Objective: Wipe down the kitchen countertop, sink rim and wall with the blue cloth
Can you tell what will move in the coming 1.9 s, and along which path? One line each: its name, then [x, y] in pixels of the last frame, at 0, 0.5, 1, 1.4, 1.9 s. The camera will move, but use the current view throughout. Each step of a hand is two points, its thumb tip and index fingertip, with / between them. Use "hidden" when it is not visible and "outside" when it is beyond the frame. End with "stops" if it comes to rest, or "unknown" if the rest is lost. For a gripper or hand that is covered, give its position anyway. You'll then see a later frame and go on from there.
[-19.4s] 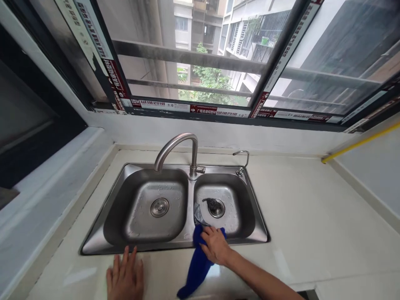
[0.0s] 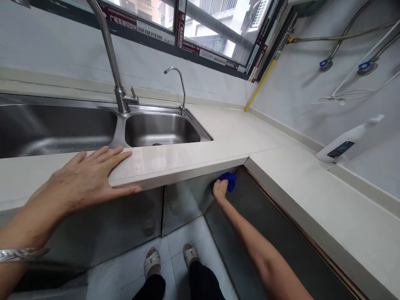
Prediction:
blue cloth: hidden [217, 178] [174, 188] [103, 210] [168, 199]
left hand: [136, 186]/[126, 152] [138, 185]/[128, 152] [110, 198]/[113, 163] outside [1, 220]/outside

